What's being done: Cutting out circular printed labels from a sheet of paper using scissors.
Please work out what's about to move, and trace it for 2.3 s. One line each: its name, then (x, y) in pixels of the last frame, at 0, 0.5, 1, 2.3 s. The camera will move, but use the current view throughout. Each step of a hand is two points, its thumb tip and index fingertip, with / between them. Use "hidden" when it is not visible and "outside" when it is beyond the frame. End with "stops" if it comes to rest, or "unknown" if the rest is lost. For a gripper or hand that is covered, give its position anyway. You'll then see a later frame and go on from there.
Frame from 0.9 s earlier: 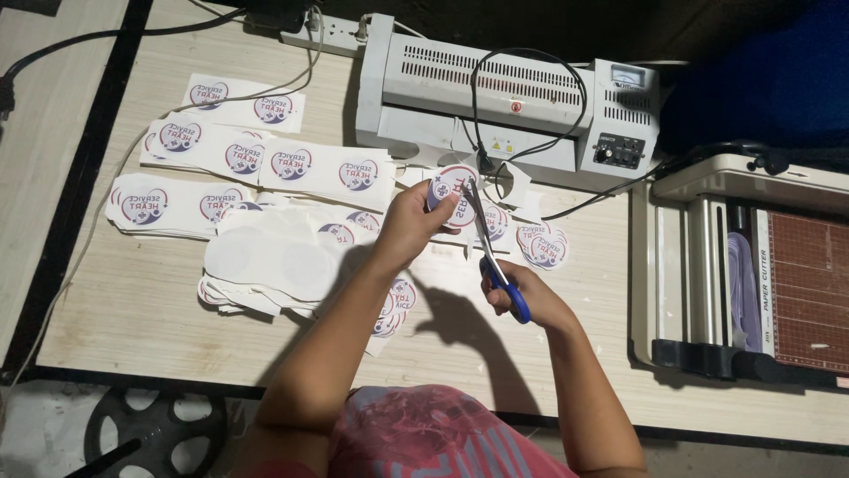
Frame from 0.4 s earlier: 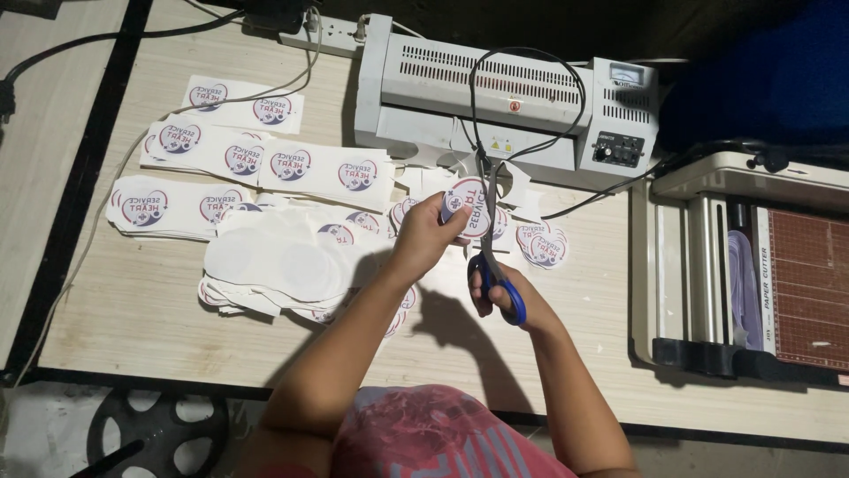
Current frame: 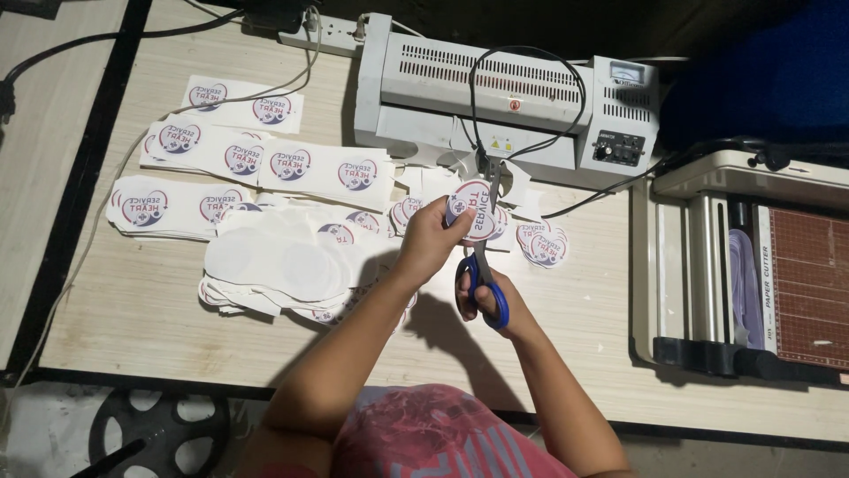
blue-handled scissors: (482, 259) (497, 252) (569, 239) (492, 220)
round printed paper label: (474, 210) (471, 208) (538, 247) (548, 243)
left hand: (472, 212)/(475, 215) (470, 211)/(469, 216) (521, 259)/(514, 243) (453, 255)/(452, 227)
right hand: (483, 291)/(465, 289) (507, 280)/(474, 276) (555, 247)/(559, 239) (490, 236)/(490, 225)

